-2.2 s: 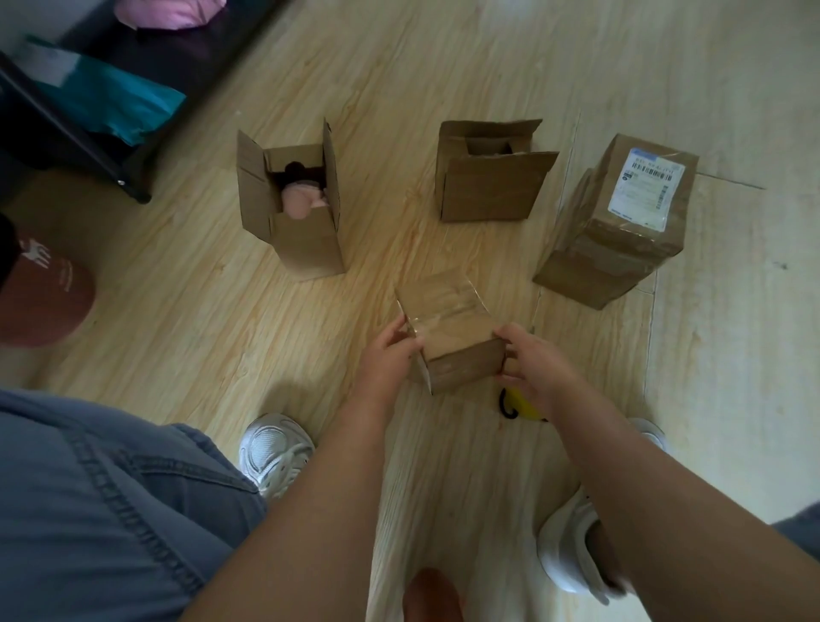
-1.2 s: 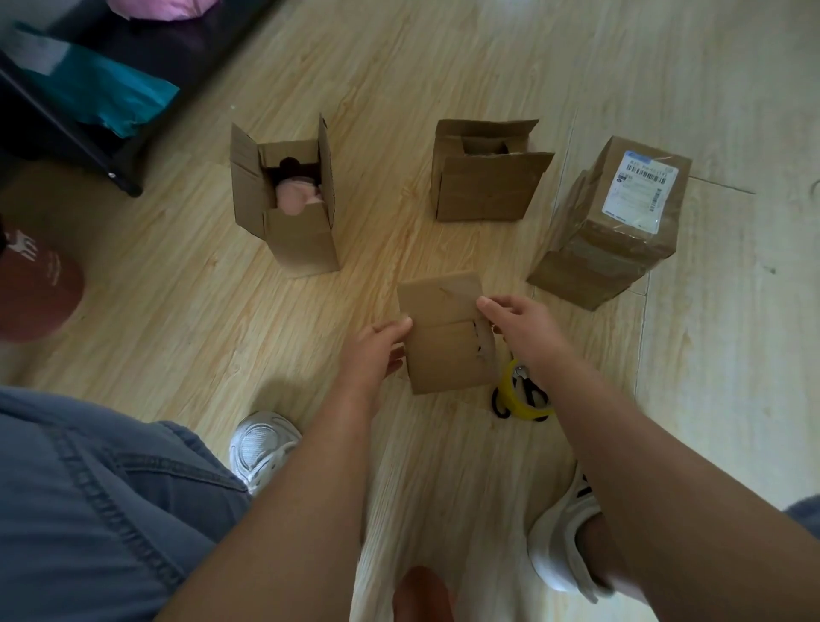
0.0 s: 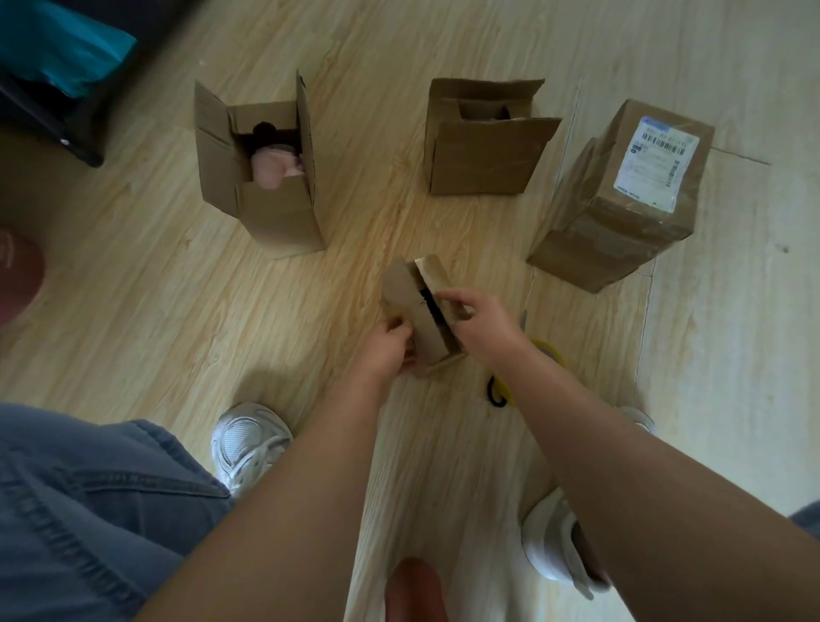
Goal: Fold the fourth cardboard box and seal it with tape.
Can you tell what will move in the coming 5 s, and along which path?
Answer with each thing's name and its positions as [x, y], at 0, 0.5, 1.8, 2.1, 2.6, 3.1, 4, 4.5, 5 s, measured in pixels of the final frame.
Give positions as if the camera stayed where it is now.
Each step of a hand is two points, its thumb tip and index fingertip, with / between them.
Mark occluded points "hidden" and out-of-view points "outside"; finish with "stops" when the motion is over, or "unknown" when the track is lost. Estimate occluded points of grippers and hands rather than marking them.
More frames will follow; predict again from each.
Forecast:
small cardboard box: [424, 314] [429, 317] [423, 354] [423, 354] [423, 354] [423, 354] [418, 317] [414, 316] [414, 326]
yellow tape roll: [536, 365] [536, 365] [521, 392] [477, 408] [472, 394] [479, 361] [449, 309] [439, 298] [440, 306]
left hand: [407, 322]/[409, 320] [404, 334]/[385, 316] [468, 316]/[455, 311] [432, 317]/[431, 320] [414, 294]/[416, 299] [390, 253]/[389, 259] [408, 254]/[407, 253] [407, 259]/[401, 260] [398, 286]/[392, 288]
right hand: [458, 327]/[435, 289] [547, 332]/[532, 310] [524, 355]/[507, 358] [473, 371]/[467, 373] [456, 346]/[476, 368] [466, 293]/[461, 326] [444, 287]/[470, 327] [428, 281]/[446, 321] [428, 289]/[439, 333]

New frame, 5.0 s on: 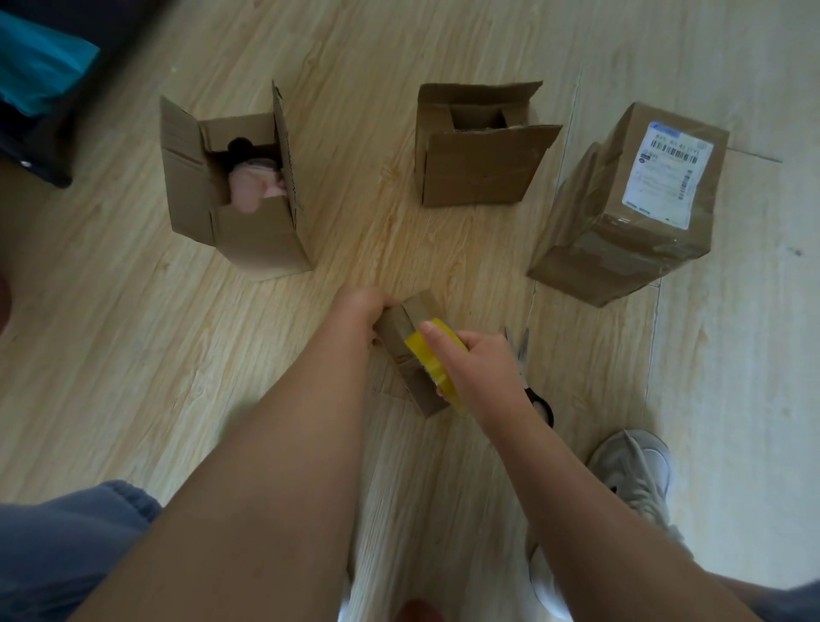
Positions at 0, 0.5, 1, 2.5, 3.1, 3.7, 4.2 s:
small cardboard box: [410, 353] [412, 355] [410, 358] [433, 358] [430, 356] [421, 349] [405, 340]
yellow tape roll: [437, 359] [439, 361] [434, 362] [479, 442] [475, 435] [478, 422] [461, 390]
left hand: [391, 310]/[386, 312] [400, 298]/[418, 289] [403, 297]/[404, 313] [400, 300]/[390, 310] [423, 368]/[417, 324] [418, 378]/[432, 336] [417, 371]/[416, 328]
right hand: [423, 323]/[437, 369] [425, 325]/[440, 371] [419, 328]/[437, 375] [456, 389]/[474, 429] [451, 385]/[475, 419] [451, 389]/[471, 416] [468, 384]/[467, 396]

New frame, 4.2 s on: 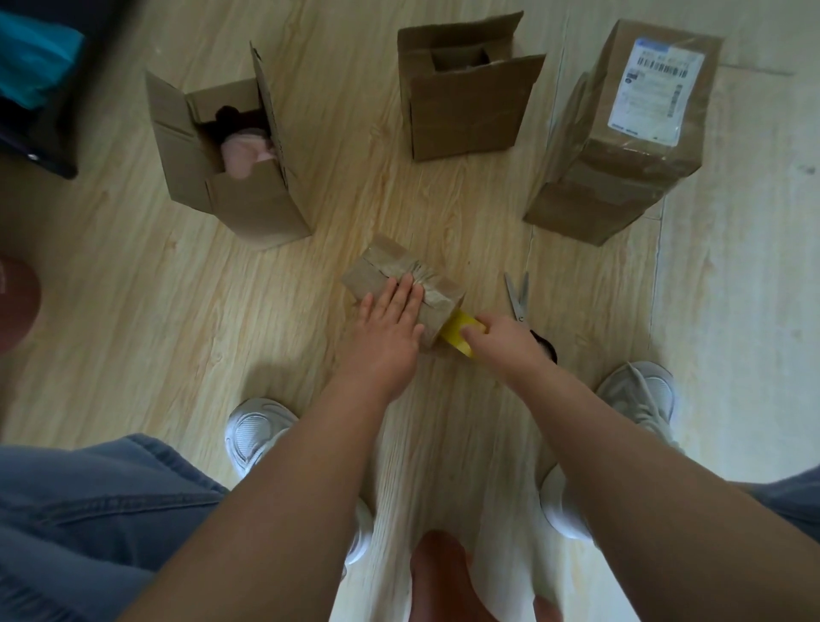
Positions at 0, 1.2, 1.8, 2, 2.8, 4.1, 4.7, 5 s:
small cardboard box: [402, 287] [381, 280] [425, 319] [423, 309] [394, 301] [398, 313] [407, 321] [394, 320]
yellow tape roll: [461, 332] [461, 326] [505, 352] [503, 338] [459, 316] [432, 309] [480, 340] [458, 333]
left hand: [416, 316]/[413, 276] [393, 314]/[436, 251] [386, 352]/[406, 257] [385, 346]/[393, 249] [386, 273]/[356, 252] [382, 334]/[396, 239] [375, 350]/[375, 258] [357, 349]/[360, 263]
right hand: [467, 325]/[467, 337] [448, 360]/[458, 332] [472, 323]/[533, 338] [480, 307]/[518, 323] [429, 294]/[464, 313] [413, 313]/[425, 324] [447, 310]/[482, 335] [435, 315]/[475, 339]

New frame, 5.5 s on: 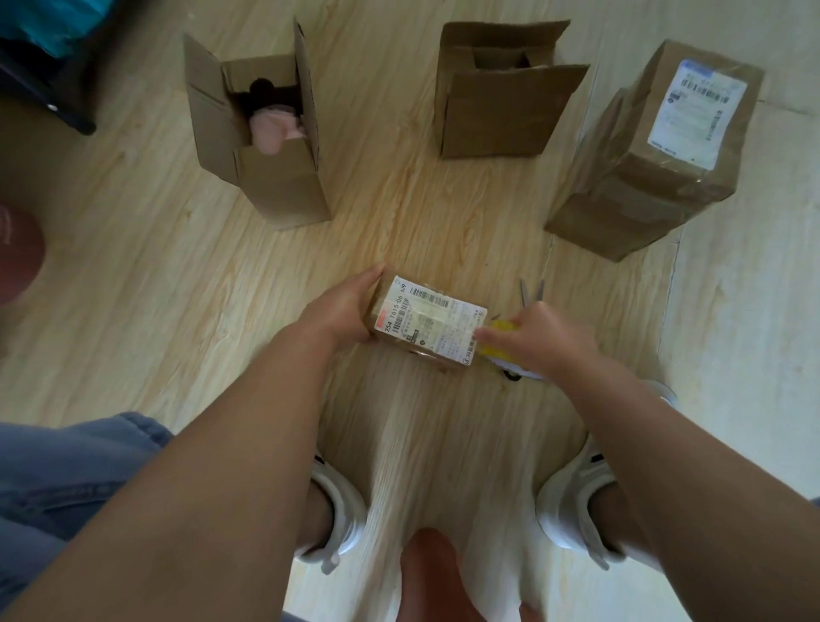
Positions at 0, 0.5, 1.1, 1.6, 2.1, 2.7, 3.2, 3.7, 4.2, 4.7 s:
small cardboard box: [428, 321] [430, 319] [425, 318] [418, 314] [412, 314] [449, 315] [450, 308] [425, 303] [421, 300] [394, 293]
yellow tape roll: [505, 350] [502, 350] [501, 348] [506, 349] [485, 324] [542, 348] [544, 328] [497, 320] [482, 325] [468, 341]
left hand: [372, 343]/[388, 268] [396, 326]/[379, 265] [427, 342]/[432, 293] [442, 354]/[463, 283] [406, 341]/[426, 267] [407, 342]/[428, 261] [404, 344]/[419, 251] [387, 346]/[392, 252] [446, 335]/[426, 258] [420, 336]/[445, 259]
right hand: [477, 329]/[518, 353] [474, 329]/[509, 350] [469, 325]/[505, 344] [492, 332]/[503, 345] [466, 312]/[486, 330] [499, 311]/[546, 342] [509, 310]/[548, 331] [473, 298]/[497, 310] [458, 299]/[488, 329] [441, 313]/[470, 343]

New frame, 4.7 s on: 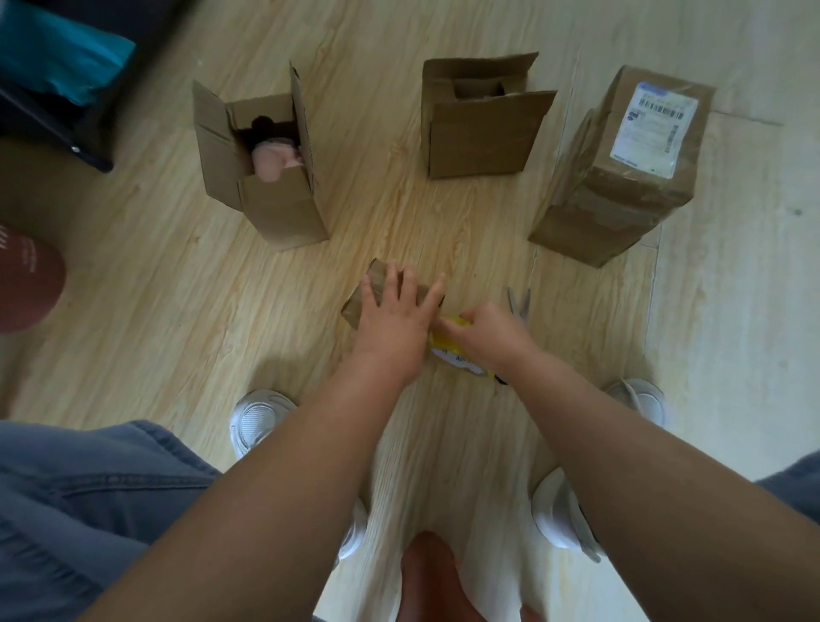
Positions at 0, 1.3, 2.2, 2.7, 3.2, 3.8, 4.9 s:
small cardboard box: [387, 303] [412, 332] [410, 328] [401, 328] [394, 323] [400, 326] [393, 329]
yellow tape roll: [457, 345] [488, 352] [483, 345] [468, 343] [469, 345] [471, 347] [473, 312]
left hand: [413, 342]/[433, 270] [381, 364]/[384, 273] [370, 361]/[376, 278] [406, 364]/[393, 298] [414, 367]/[414, 309] [416, 336]/[411, 291] [433, 340]/[415, 300]
right hand: [431, 319]/[460, 347] [453, 331]/[500, 343] [463, 330]/[502, 353] [449, 331]/[484, 352] [453, 328]/[486, 354] [452, 330]/[483, 348] [470, 317]/[476, 308]

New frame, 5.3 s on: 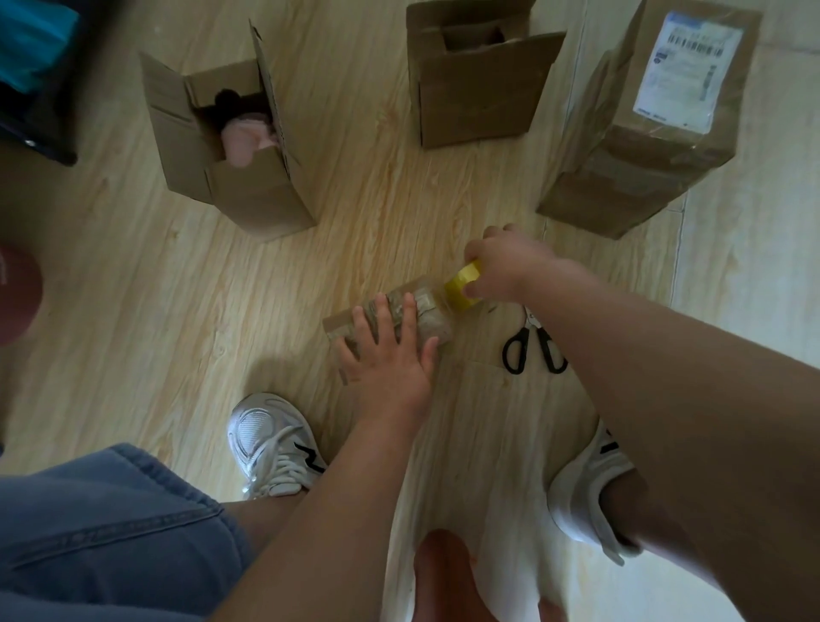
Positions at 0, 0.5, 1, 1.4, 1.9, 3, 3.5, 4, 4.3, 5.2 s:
small cardboard box: [388, 327] [386, 333] [388, 332] [383, 333] [381, 333] [379, 339] [376, 334] [369, 341] [370, 342] [365, 359]
black-handled scissors: [532, 328] [532, 328] [536, 314] [538, 328] [526, 427] [468, 384] [469, 380] [462, 381] [471, 381] [479, 418]
left hand: [427, 333]/[404, 296] [433, 328]/[404, 286] [430, 329]/[409, 285] [427, 326]/[408, 281] [427, 334]/[407, 279] [426, 335]/[407, 282] [429, 351]/[397, 273] [421, 351]/[391, 280] [421, 354]/[393, 283] [412, 368]/[395, 299]
right hand: [466, 284]/[467, 261] [527, 284]/[538, 285] [521, 340]/[547, 351] [519, 341]/[526, 349] [497, 396]/[497, 394] [446, 347]/[469, 383] [449, 356]/[463, 393] [441, 369]/[460, 392] [448, 374]/[467, 387] [458, 379]/[497, 398]

